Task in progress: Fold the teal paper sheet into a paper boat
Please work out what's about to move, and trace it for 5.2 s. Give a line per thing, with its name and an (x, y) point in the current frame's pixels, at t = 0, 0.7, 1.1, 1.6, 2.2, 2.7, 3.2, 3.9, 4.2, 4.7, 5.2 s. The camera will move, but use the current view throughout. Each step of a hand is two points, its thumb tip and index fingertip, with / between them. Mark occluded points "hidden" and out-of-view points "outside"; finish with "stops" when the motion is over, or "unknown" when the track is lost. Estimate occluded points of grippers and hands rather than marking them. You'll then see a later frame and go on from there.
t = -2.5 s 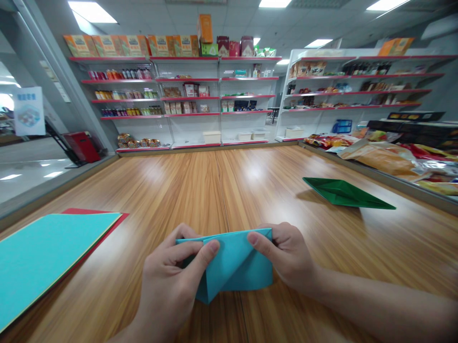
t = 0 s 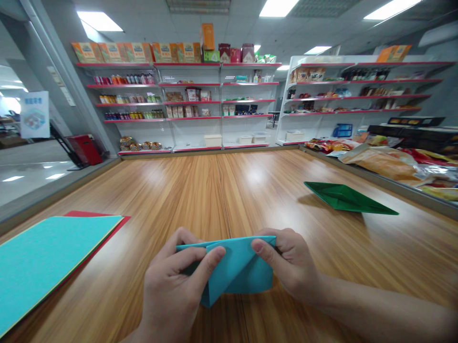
folded teal paper: (232, 267) (232, 269) (232, 269) (233, 268) (233, 269) (236, 273) (235, 274) (232, 280) stops
left hand: (218, 246)/(218, 270) (217, 246)/(216, 274) (218, 248)/(215, 274) (218, 247)/(215, 274) (219, 250)/(217, 274) (221, 251)/(208, 285) (222, 247)/(219, 255) (221, 252)/(221, 271) (221, 249)/(219, 267) (222, 250)/(216, 267) (220, 249)/(221, 269)
right hand: (253, 242)/(260, 265) (253, 244)/(256, 265) (254, 245)/(260, 268) (254, 244)/(261, 267) (255, 247)/(253, 263) (251, 252)/(258, 276) (250, 251)/(257, 273) (251, 245)/(257, 265) (253, 240)/(266, 265) (252, 245)/(259, 264) (257, 236)/(263, 265)

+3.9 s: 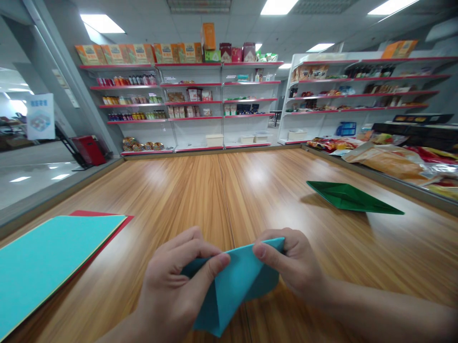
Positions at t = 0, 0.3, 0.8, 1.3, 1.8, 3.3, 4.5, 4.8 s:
folded teal paper: (234, 280) (233, 278) (235, 277) (233, 278) (234, 272) (235, 273) (237, 292) (240, 286)
left hand: (222, 251)/(223, 270) (223, 249)/(220, 267) (224, 250)/(218, 267) (222, 249)/(223, 269) (222, 249)/(216, 270) (225, 253)/(221, 270) (233, 258)/(209, 294) (231, 257)/(208, 291)
right hand: (253, 245)/(259, 265) (254, 240)/(268, 265) (254, 245)/(261, 264) (258, 236)/(265, 265) (253, 236)/(261, 257) (247, 245)/(250, 252) (257, 232)/(278, 261) (261, 219)/(279, 251)

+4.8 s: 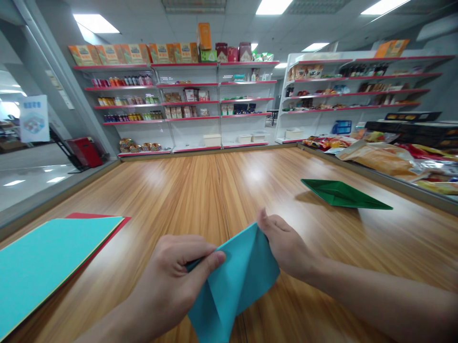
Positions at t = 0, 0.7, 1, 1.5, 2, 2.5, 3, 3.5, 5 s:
folded teal paper: (231, 279) (234, 284) (235, 287) (226, 264) (239, 254) (237, 263) (233, 265) (230, 270) (226, 258)
left hand: (223, 252)/(201, 285) (227, 254)/(214, 285) (227, 254)/(215, 284) (207, 229)/(198, 254) (219, 246)/(216, 268) (215, 238)/(210, 267) (214, 241)/(207, 267) (211, 243)/(205, 269) (203, 235)/(190, 265)
right hand: (253, 215)/(270, 246) (238, 261)/(242, 265) (238, 268)/(241, 272) (254, 214)/(240, 236) (241, 237)/(239, 235) (238, 239)/(237, 235) (234, 245)/(234, 240) (235, 255)/(228, 245) (230, 271)/(237, 304)

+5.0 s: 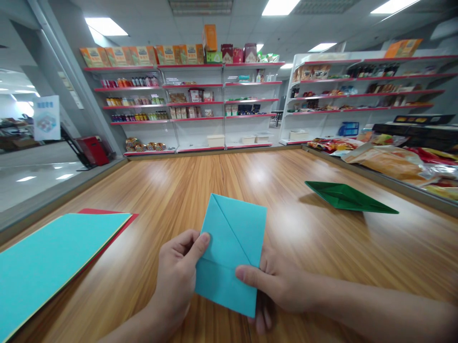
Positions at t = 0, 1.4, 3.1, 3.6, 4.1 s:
folded teal paper: (231, 254) (232, 276) (233, 290) (240, 256) (230, 282)
left hand: (209, 232)/(198, 260) (232, 251)/(236, 253) (220, 229)/(223, 260) (226, 244)/(217, 277) (211, 226)/(214, 256)
right hand: (235, 266)/(241, 298) (245, 277)/(220, 265) (240, 290)/(231, 282) (242, 245)/(233, 242) (234, 280)/(224, 268)

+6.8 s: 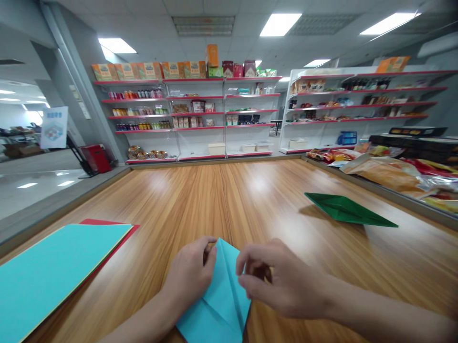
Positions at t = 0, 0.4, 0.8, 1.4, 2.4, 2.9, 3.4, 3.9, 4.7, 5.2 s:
folded teal paper: (220, 293) (221, 303) (223, 302) (224, 306) stops
left hand: (215, 246)/(218, 243) (220, 274)/(220, 272) (226, 322)/(232, 260) outside/(238, 259) outside/(235, 259) outside/(236, 259) outside/(235, 261) unknown

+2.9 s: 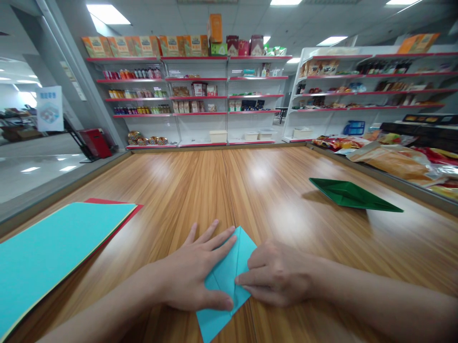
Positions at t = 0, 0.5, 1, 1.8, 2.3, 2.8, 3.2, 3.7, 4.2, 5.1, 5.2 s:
right hand: (249, 289)/(245, 289) (247, 279)/(242, 282) (248, 284)/(243, 282) (248, 270)/(244, 272) (248, 260)/(243, 263) (247, 250)/(241, 253) (247, 247)/(243, 251) (247, 235)/(247, 242) (248, 238)/(248, 246) (251, 267)/(252, 270) (251, 269)/(254, 271)

